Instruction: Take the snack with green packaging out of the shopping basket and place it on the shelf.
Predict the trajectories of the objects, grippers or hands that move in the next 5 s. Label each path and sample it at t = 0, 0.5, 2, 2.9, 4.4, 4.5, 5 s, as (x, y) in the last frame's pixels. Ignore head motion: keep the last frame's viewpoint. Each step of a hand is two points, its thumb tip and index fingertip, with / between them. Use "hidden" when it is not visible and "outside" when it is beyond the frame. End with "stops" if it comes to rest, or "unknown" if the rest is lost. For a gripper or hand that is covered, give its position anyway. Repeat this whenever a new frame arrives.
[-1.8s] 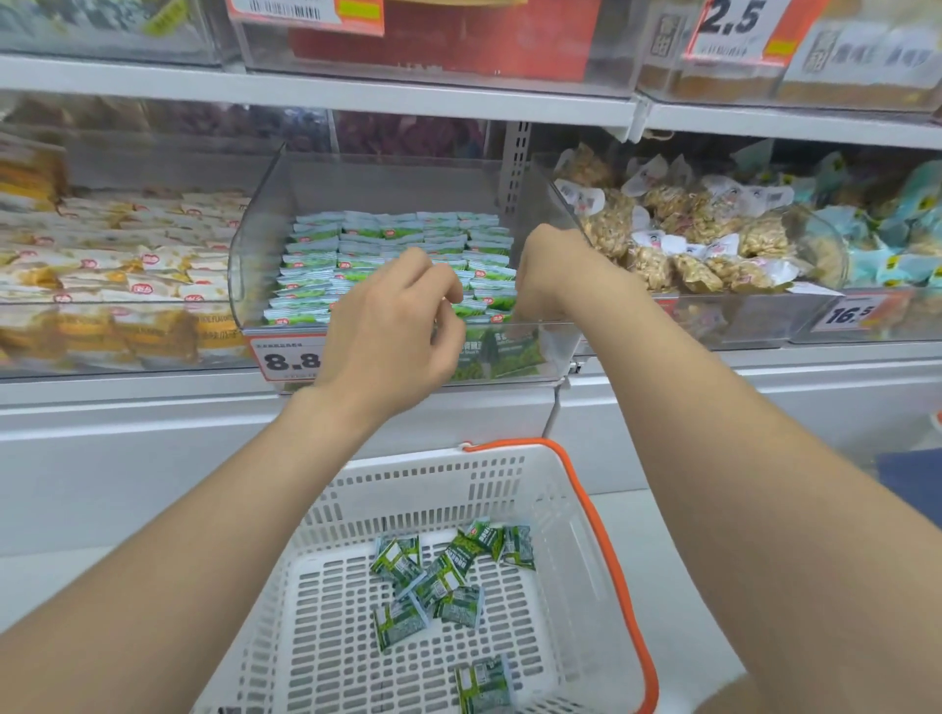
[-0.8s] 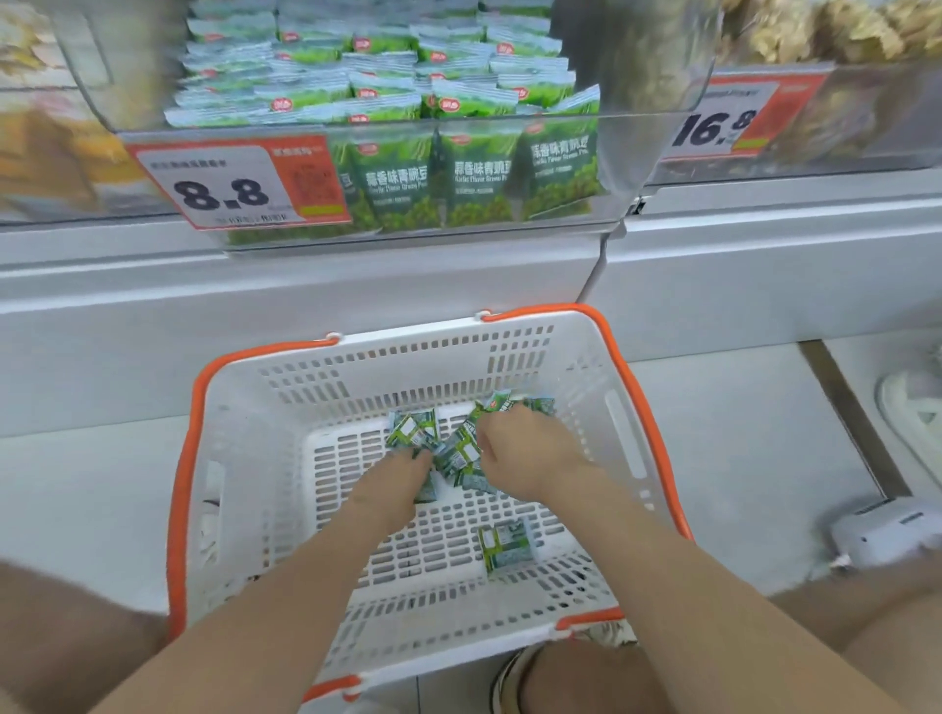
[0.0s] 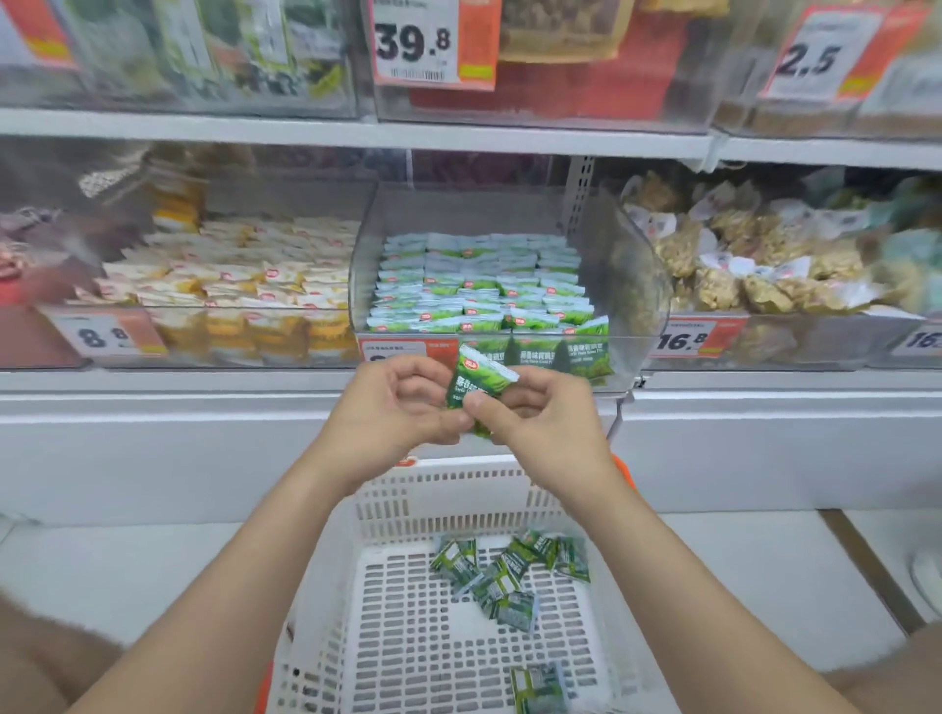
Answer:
green pea snack packet: (478, 386) (426, 227) (403, 234) (403, 234) (403, 234) (403, 234) hidden
green pea snack packet: (493, 584) (493, 584) (493, 584) (484, 587) (418, 227) (417, 220) (407, 233)
left hand: (472, 427)/(449, 391) (382, 255)/(381, 228) (478, 486)/(465, 490) (428, 564)/(423, 579) (371, 264)/(351, 216) (364, 275)/(353, 223) (364, 273)/(352, 216)
right hand: (468, 398)/(491, 400) (425, 229)/(450, 228) (517, 471)/(511, 481) (515, 594)/(494, 565) (399, 214)/(436, 226) (399, 207)/(436, 222) (391, 227)/(428, 223)

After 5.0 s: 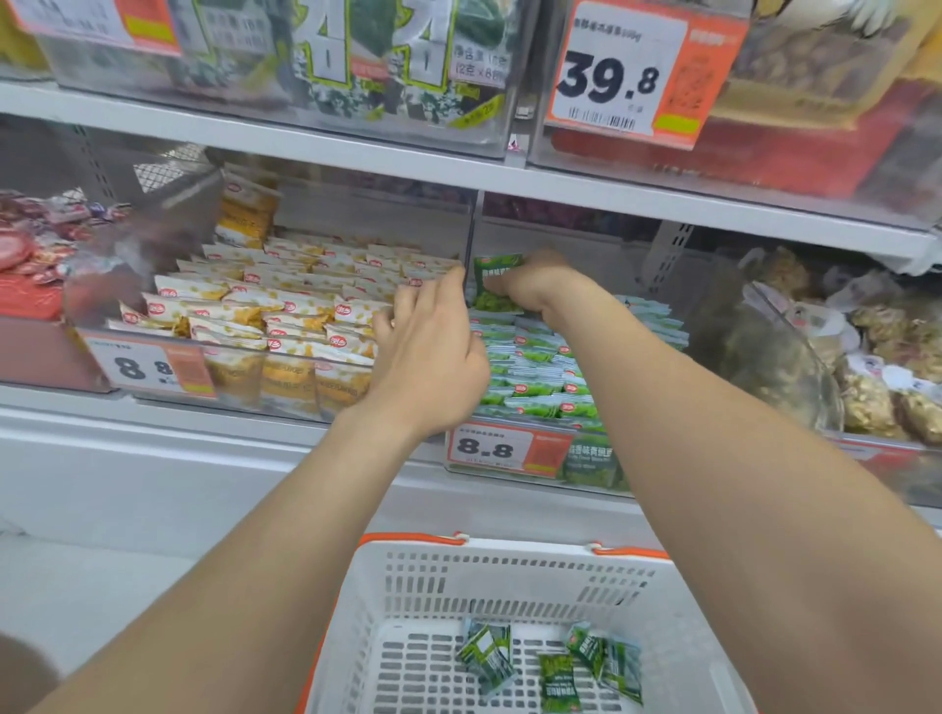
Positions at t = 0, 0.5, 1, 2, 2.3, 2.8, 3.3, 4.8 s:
green pea snack packet: (497, 281) (494, 257) (495, 258) (495, 257) (498, 250) stops
green pea snack packet: (486, 658) (486, 658) (486, 658) (486, 658) (486, 658) (486, 658) (499, 695) (575, 412)
left hand: (463, 334)/(456, 264) (464, 333)/(457, 265) (465, 335)/(457, 268) (468, 331)/(455, 268) (481, 333)/(485, 310) (509, 632)/(501, 641) (452, 684)/(512, 647) (467, 376)/(466, 398)
right hand: (483, 274)/(520, 272) (479, 255)/(516, 253) (485, 260)/(537, 249) (493, 263)/(527, 274) (564, 317)/(554, 320) (596, 653)/(584, 636) (585, 700)/(575, 702) (578, 423)/(598, 420)

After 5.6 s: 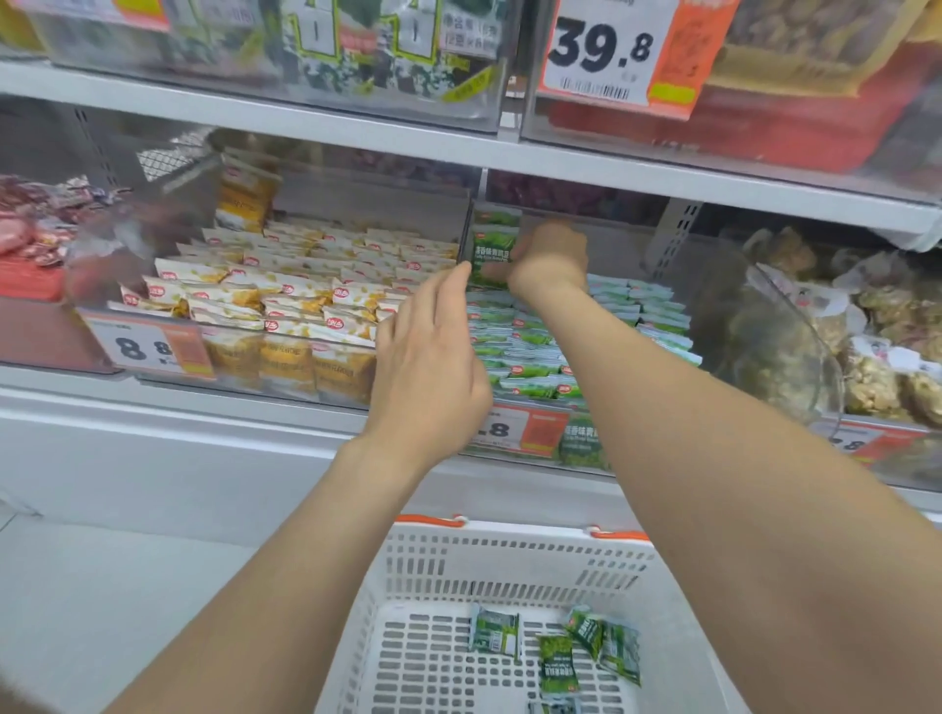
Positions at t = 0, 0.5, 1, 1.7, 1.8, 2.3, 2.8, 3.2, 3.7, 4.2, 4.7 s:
green pea snack packet: (495, 632) (495, 632) (512, 638) (517, 674) (524, 667) (510, 573) (510, 282) (492, 273) (499, 276) stops
green pea snack packet: (553, 708) (553, 708) (553, 708) (553, 708) (553, 708) (553, 708) (553, 708) (553, 708) (553, 708) (553, 708) outside
left hand: (461, 361)/(464, 270) (532, 517)/(523, 509) (486, 658)/(512, 628) (526, 656)/(513, 658) (543, 631)/(515, 644) (510, 508)/(507, 545) (475, 366)/(450, 300) (469, 366)/(454, 301) (498, 456)/(490, 441) (563, 713)/outside outside/(538, 711)
right hand: (479, 261)/(522, 262) (603, 477)/(587, 475) (581, 645)/(592, 662) (523, 693)/(525, 642) (518, 667)/(523, 639) (508, 568)/(530, 550) (512, 270)/(540, 268) (489, 276)/(535, 276) (578, 350)/(559, 339) (620, 652)/(614, 647) (613, 684)/(602, 682)

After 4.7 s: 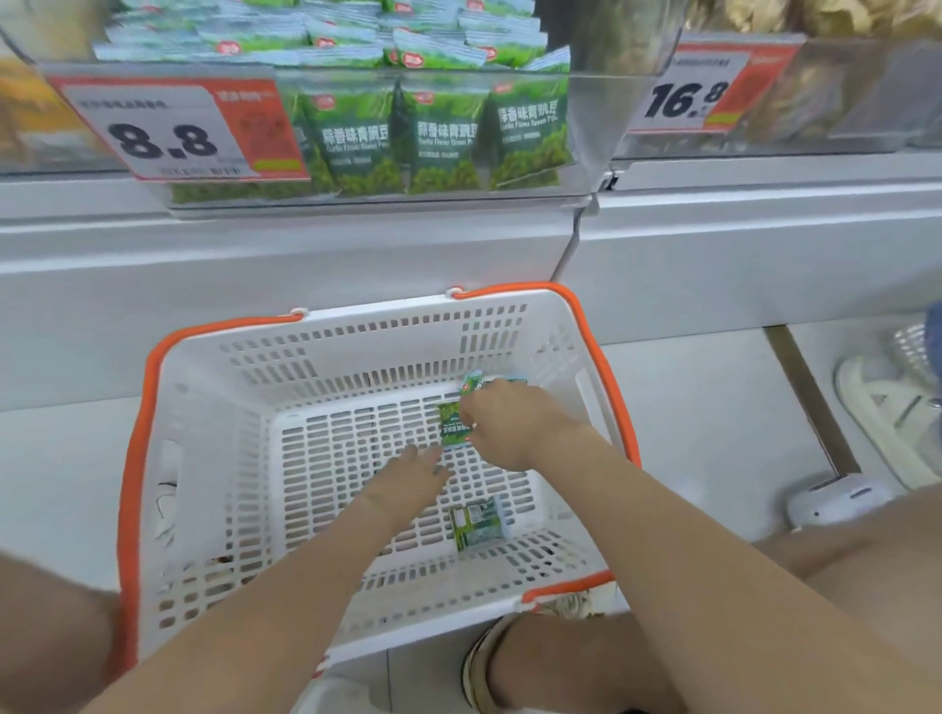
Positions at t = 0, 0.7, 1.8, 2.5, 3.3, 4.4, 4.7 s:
green pea snack packet: (439, 474) (407, 351) outside outside stops
green pea snack packet: (477, 523) (477, 523) (477, 523) (477, 523) (487, 511) (372, 291) outside
left hand: (407, 486)/(440, 461) (390, 371)/(388, 339) outside (116, 68)/(104, 67) (463, 543)/(513, 525) (294, 285)/(314, 298) outside
right hand: (484, 423)/(478, 424) (405, 335)/(417, 328) outside outside (507, 459)/(511, 463) (354, 302)/(361, 291) outside

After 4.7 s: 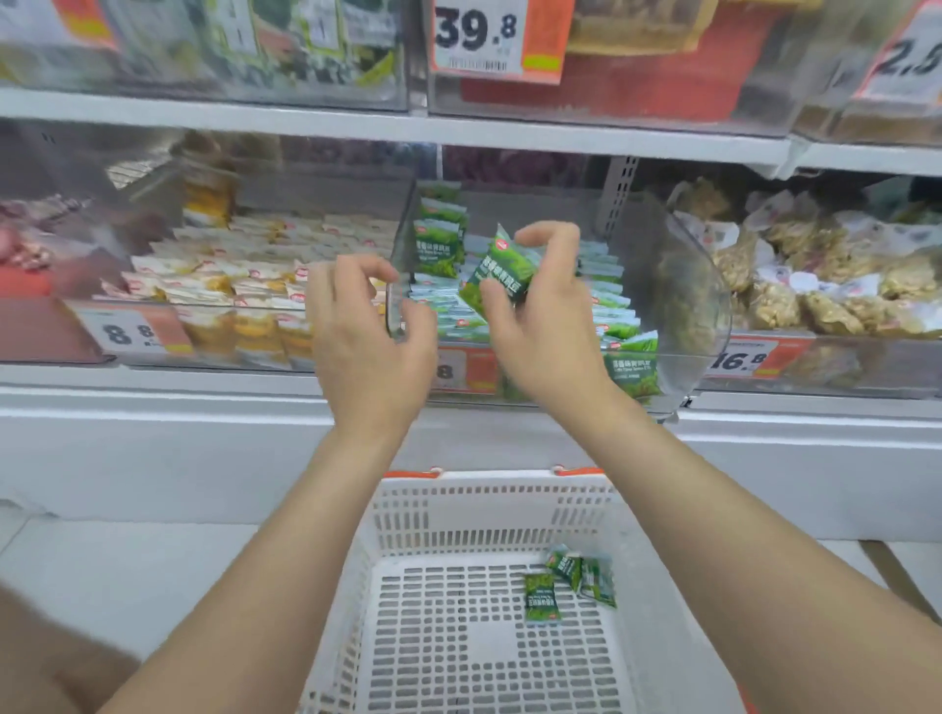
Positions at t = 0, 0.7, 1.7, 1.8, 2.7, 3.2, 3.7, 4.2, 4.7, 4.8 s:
green pea snack packet: (500, 274) (433, 253) (429, 258) (429, 258) (429, 258) (429, 258) hidden hidden hidden hidden
green pea snack packet: (540, 596) (540, 596) (545, 583) (535, 583) (526, 523) (518, 441) (442, 256) (434, 254) stops
left hand: (397, 305)/(385, 279) (405, 292)/(393, 255) (516, 610)/(560, 587) (520, 613)/(566, 591) (544, 523)/(535, 518) (519, 462)/(506, 439) (402, 326)/(379, 270) (403, 310)/(381, 269) (555, 475)/(544, 477) (563, 517)/(550, 520)
right hand: (493, 284)/(517, 250) (445, 274)/(470, 219) (604, 591)/(605, 592) (598, 586)/(601, 587) (536, 510)/(540, 511) (524, 437)/(543, 461) (458, 250)/(489, 267) (441, 247)/(480, 265) (583, 491)/(592, 497) (596, 519)/(605, 524)

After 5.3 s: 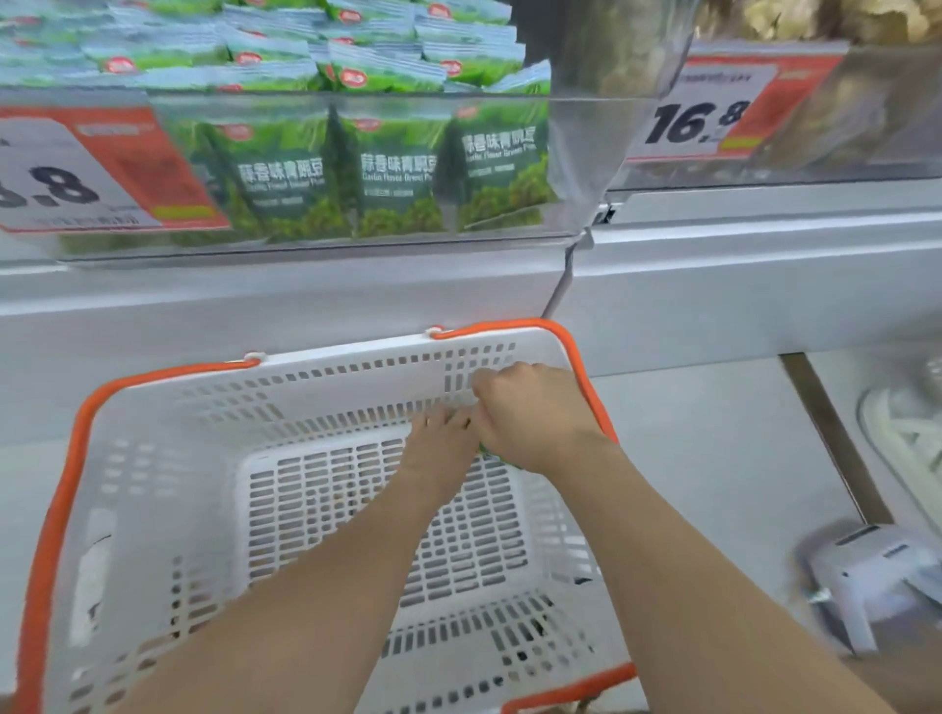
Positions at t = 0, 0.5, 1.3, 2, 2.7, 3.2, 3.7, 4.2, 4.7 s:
green pea snack packet: (453, 439) (435, 446) (260, 398) outside outside stops
green pea snack packet: (495, 452) (495, 452) (495, 452) (495, 452) (495, 452) (495, 452) (487, 428) (358, 441) (227, 363)
left hand: (444, 452)/(465, 418) (441, 466)/(454, 434) (210, 329)/(231, 355) outside outside (380, 468)/(389, 468) (383, 481)/(390, 485) (310, 421)/(333, 426) (134, 302)/(181, 344)
right hand: (480, 394)/(480, 391) (443, 429)/(444, 399) (247, 417)/(275, 358) outside outside (482, 437)/(470, 439) (507, 466)/(491, 431) (367, 467)/(351, 449) (205, 375)/(208, 353)

